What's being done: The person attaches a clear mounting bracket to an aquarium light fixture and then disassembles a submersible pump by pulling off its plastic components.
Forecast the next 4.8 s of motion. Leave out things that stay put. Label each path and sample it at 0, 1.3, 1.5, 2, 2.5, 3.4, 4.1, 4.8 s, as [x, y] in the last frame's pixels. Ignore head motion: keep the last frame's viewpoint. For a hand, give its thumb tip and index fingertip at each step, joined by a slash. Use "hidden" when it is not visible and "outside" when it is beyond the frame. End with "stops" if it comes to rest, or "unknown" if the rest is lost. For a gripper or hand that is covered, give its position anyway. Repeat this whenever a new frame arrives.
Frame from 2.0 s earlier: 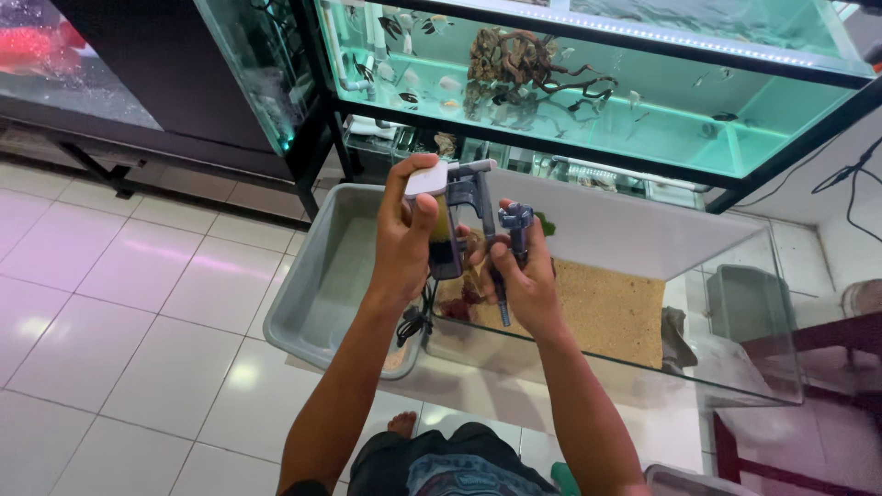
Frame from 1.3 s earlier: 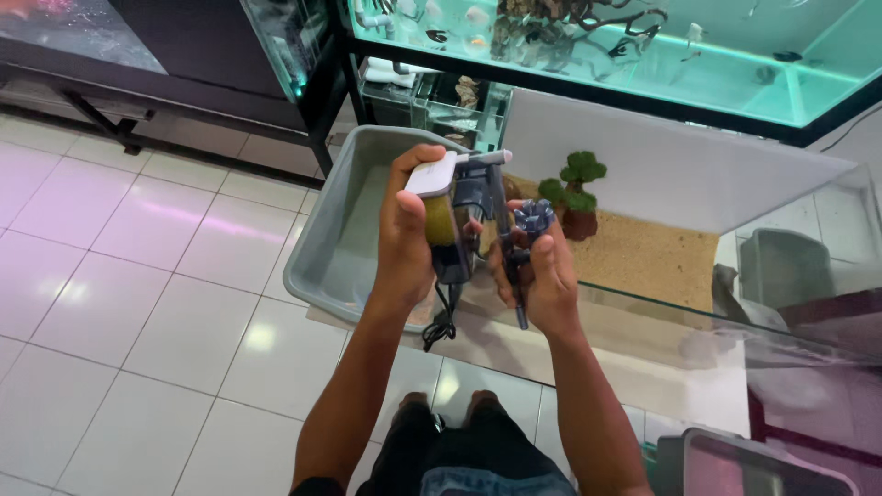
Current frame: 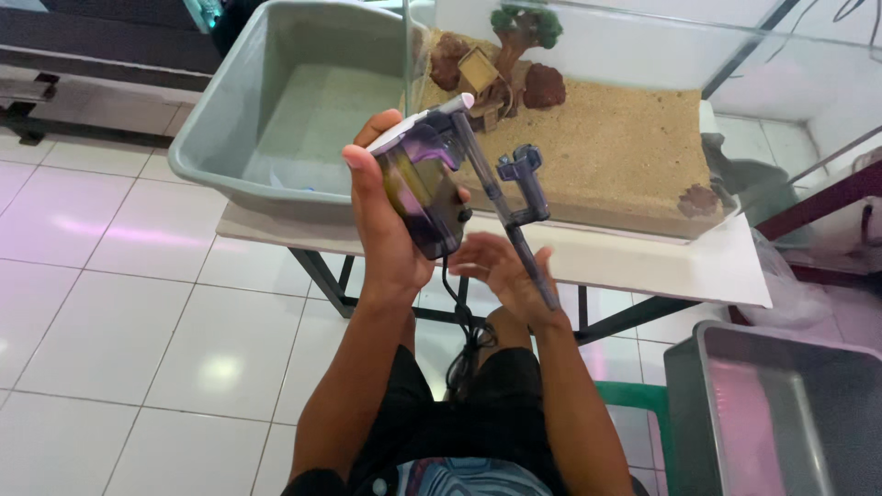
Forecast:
aquarium filter pump body with white lid and cord: [420, 186] [392, 205] [400, 201] [427, 199] [433, 196] [461, 212] [454, 215] [456, 219]
long gray intake tube: [507, 218] [477, 232] [478, 221] [500, 213] [502, 197] [498, 198] [494, 208] [493, 210]
round gray plastic skimmer head: [521, 165] [480, 184] [483, 177] [502, 173] [489, 158] [525, 195] [521, 209] [520, 207]
short gray elbow connector: [531, 211] [497, 223] [499, 214] [518, 206] [512, 183] [537, 214] [529, 233] [528, 229]
left hand: [342, 153]/[395, 120] [308, 184]/[364, 142] [323, 183]/[375, 138] [361, 187]/[407, 144] [420, 185]/[395, 158] [462, 223]/[428, 181] [419, 217]/[426, 170] [432, 206]/[429, 178]
right hand: [553, 250]/[469, 231] [456, 273]/[479, 225] [435, 294]/[480, 234] [464, 267]/[498, 221] [502, 248]/[520, 199] [499, 214]/[517, 186] [505, 226]/[512, 237] [505, 224]/[508, 240]

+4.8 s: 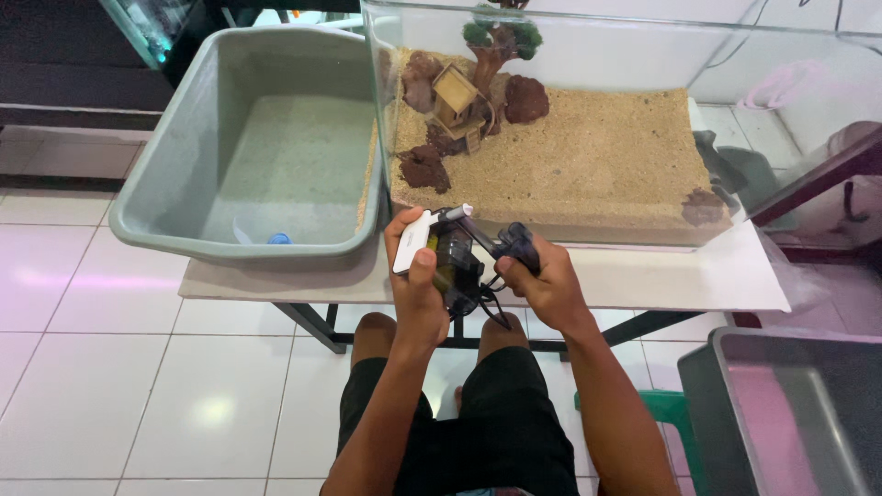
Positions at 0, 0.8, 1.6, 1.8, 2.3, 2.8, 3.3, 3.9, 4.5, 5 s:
aquarium filter pump body with white lid and cord: [446, 259] [448, 257] [445, 246] [438, 242] [431, 255] [465, 263] [463, 266] [456, 258] stops
long gray intake tube: [487, 244] [493, 246] [548, 279] [562, 288] [589, 304] [609, 300] [602, 297] [595, 294] [532, 251] [520, 277]
round gray plastic skimmer head: [515, 238] [517, 234] [528, 236] [526, 249] [505, 264] [525, 255] [526, 249] [520, 246] [546, 233] [554, 252]
short gray elbow connector: [528, 262] [532, 256] [541, 260] [538, 275] hidden hidden hidden hidden [552, 259] [552, 270]
left hand: [418, 250]/[411, 214] [423, 246]/[424, 209] [409, 237]/[413, 206] [390, 243]/[395, 214] [385, 255]/[386, 232] [462, 256]/[427, 243] [463, 253]/[426, 252] [468, 278]/[424, 236] [455, 266]/[438, 243] [532, 293]/[528, 256]
right hand: [500, 258]/[506, 275] [505, 256]/[514, 272] [510, 256]/[518, 272] [497, 277]/[520, 256] [508, 279]/[509, 261] [534, 269]/[535, 256] [527, 261]/[534, 251] [526, 260]/[529, 250] [527, 259]/[529, 248] [544, 277]/[522, 254]

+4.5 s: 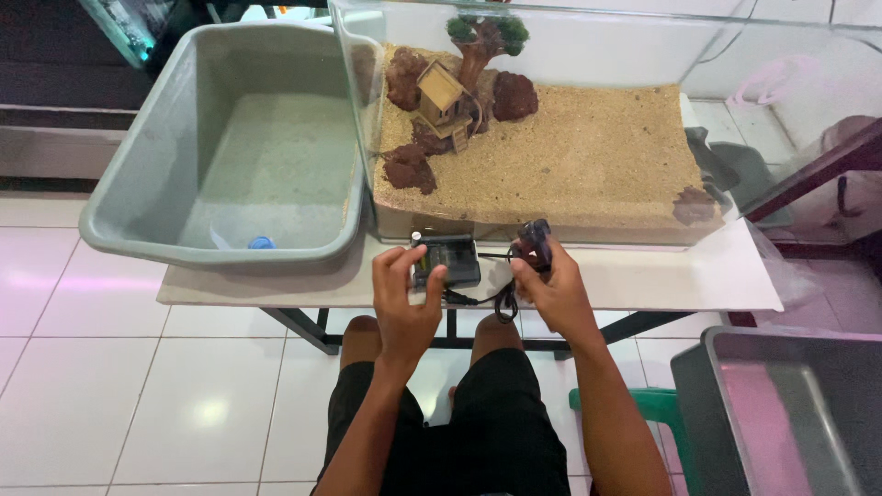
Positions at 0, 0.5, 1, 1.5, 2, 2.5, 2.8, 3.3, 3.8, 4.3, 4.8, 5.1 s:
long gray intake tube: [521, 252] [508, 279] [521, 289] [523, 295] [534, 310] [562, 311] [554, 305] [552, 306] [550, 303] [550, 309] [535, 295] [531, 290]
round gray plastic skimmer head: [535, 234] [540, 254] [566, 264] [573, 274] [628, 248] [617, 266] stops
short gray elbow connector: [542, 260] [541, 271] [540, 283] [552, 298] [568, 309] [591, 310] [584, 302] [582, 302] [578, 299] [579, 297] [562, 302] [561, 294]
left hand: [442, 268]/[424, 245] [520, 296]/[516, 258] [545, 300]/[544, 281] [555, 307]/[543, 277] [564, 320]/[554, 295] [588, 321]/[578, 298] [580, 319]/[570, 294] [578, 318]/[565, 293] [564, 311]/[565, 294] [554, 307]/[572, 295] [548, 301]/[557, 314] [541, 289]/[555, 301]
right hand: [516, 261]/[519, 249] [531, 280]/[510, 255] [549, 288]/[576, 236] [559, 291]/[578, 255] [611, 261]/[640, 236] [602, 273]/[622, 251] [600, 265]/[625, 244] [594, 271]/[634, 242] [597, 267]/[648, 236] [599, 297]/[589, 278] [551, 315]/[564, 321] [559, 302]/[559, 314]

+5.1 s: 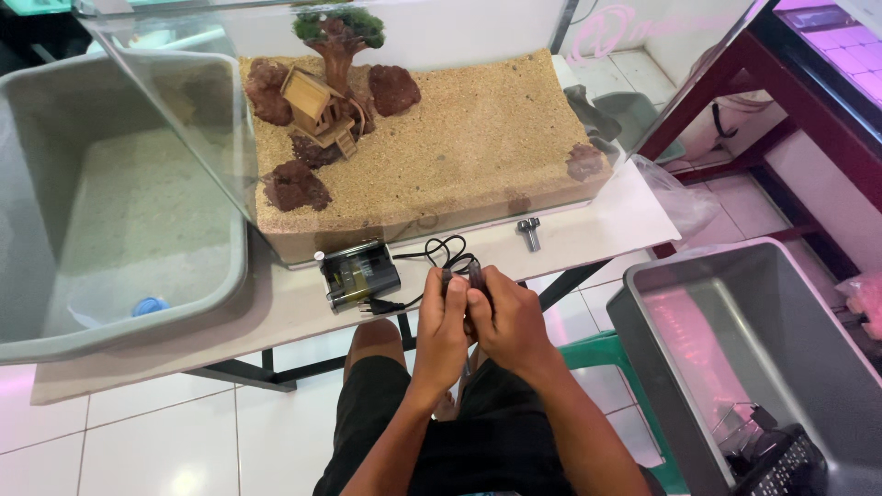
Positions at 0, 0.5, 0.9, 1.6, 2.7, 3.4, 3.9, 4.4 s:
long gray intake tube: [446, 282] [445, 282] [447, 278] [451, 274] [464, 261] [457, 298] stops
short gray elbow connector: [475, 278] [471, 275] [473, 274] [480, 268] [495, 252] [509, 252] [508, 237] [504, 236]
left hand: [455, 279]/[472, 287] [447, 280]/[461, 281] [451, 276]/[467, 273] [457, 271]/[469, 268] [472, 256]/[477, 265] [464, 265]/[472, 252] [468, 265]/[476, 252] [469, 267]/[478, 255]
right hand: [474, 288]/[480, 298] [467, 286]/[474, 297] [465, 280]/[456, 280] [476, 277]/[467, 279] [487, 260]/[487, 285] [508, 259]/[516, 245] [501, 253]/[515, 242] [507, 245]/[514, 241]

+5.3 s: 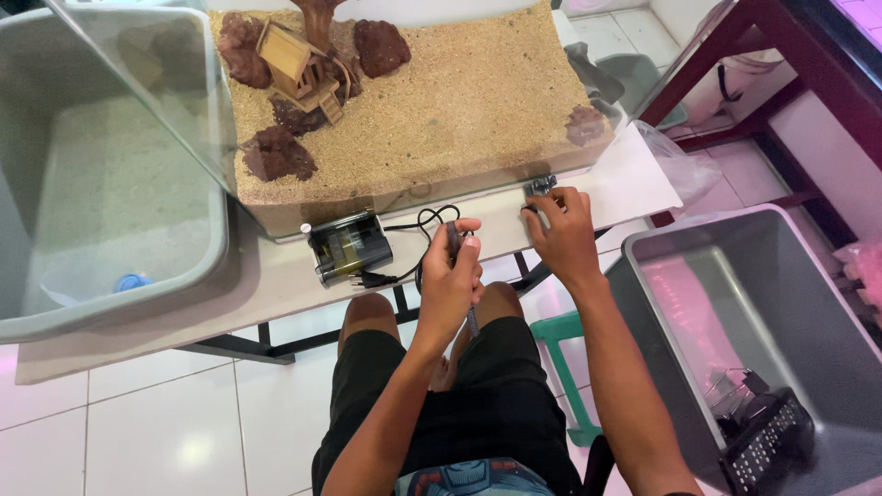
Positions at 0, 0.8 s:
long gray intake tube: [462, 276] [491, 254]
left hand: [474, 241]/[482, 227] [493, 264]/[481, 218]
right hand: [525, 208]/[531, 202] [502, 233]/[479, 229]

